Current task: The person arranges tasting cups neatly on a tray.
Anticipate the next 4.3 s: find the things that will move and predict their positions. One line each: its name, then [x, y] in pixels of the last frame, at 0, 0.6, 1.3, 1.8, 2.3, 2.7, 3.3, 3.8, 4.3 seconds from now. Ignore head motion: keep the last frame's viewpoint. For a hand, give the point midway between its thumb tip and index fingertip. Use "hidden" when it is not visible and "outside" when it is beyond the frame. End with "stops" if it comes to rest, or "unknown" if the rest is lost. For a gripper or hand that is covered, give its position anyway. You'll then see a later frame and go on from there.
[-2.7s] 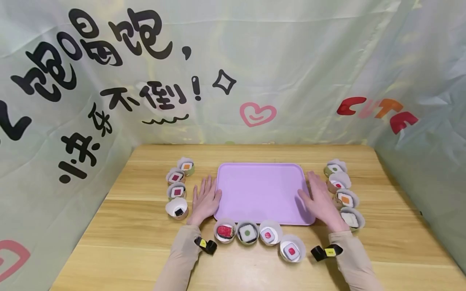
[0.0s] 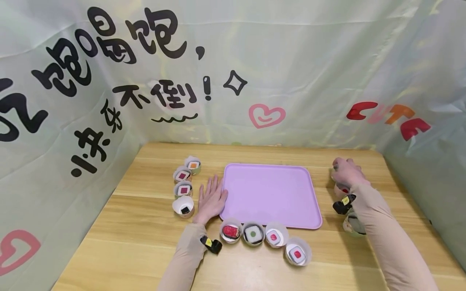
paper cup with green-centered sushi piece: [340, 170] [333, 165] [299, 163] [275, 167] [257, 169] [252, 171] [243, 171] [237, 170] [234, 169]
right hand: [340, 170] [331, 164] [298, 162] [275, 168] [258, 170] [252, 172] [243, 170] [236, 168] [233, 167]

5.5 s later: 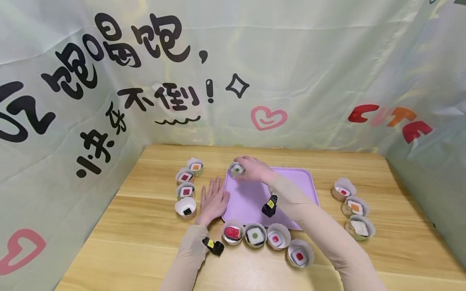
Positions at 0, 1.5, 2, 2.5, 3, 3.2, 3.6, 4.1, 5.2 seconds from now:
right hand: [239, 171] [266, 183] [300, 180] [323, 176] [334, 179] [337, 181] [338, 182] [341, 187] [339, 183]

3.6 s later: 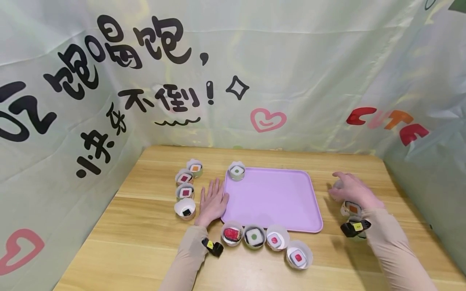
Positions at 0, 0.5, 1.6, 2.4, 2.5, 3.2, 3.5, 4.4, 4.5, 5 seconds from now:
paper cup with red-centered sushi piece: [340, 190] [340, 189] [339, 186] [328, 182] [325, 182] [309, 183] [305, 183] [295, 183] [293, 183] [287, 183]
right hand: [336, 183] [340, 188] [338, 184] [326, 177] [324, 178] [308, 180] [304, 181] [294, 182] [292, 182] [286, 182]

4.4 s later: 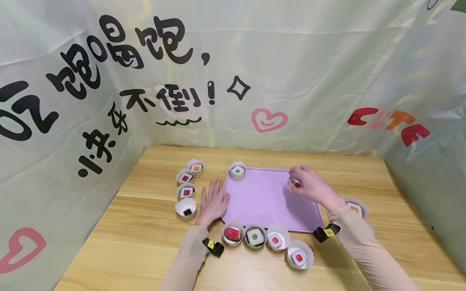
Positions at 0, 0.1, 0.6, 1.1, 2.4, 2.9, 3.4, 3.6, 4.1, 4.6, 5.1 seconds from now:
paper cup with red-centered sushi piece: [296, 184] [294, 184] [288, 184] [281, 184] [266, 183] [263, 181] [262, 180] stops
right hand: [294, 182] [293, 182] [286, 182] [280, 181] [264, 182] [262, 182] [261, 179] stops

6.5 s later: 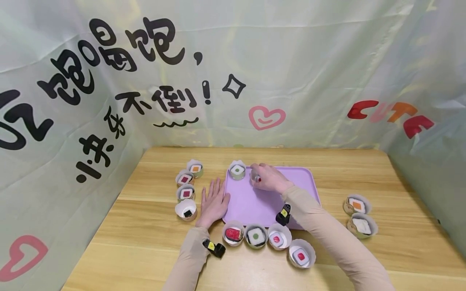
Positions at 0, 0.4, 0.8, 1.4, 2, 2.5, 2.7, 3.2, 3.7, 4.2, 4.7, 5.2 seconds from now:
right hand: [256, 178] [255, 177] [255, 174] [254, 172] [254, 169] [253, 167] [255, 166] [262, 175] [263, 177] [258, 181] [263, 180] [277, 183]

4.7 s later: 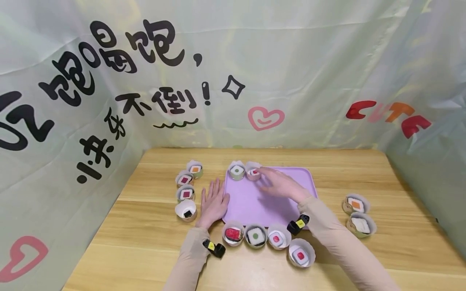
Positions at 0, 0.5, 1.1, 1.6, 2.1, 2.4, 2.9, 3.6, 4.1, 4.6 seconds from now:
right hand: [263, 180] [276, 183] [272, 188] [271, 188] [273, 187] [276, 187] [279, 188] [286, 190] [285, 191] [283, 193]

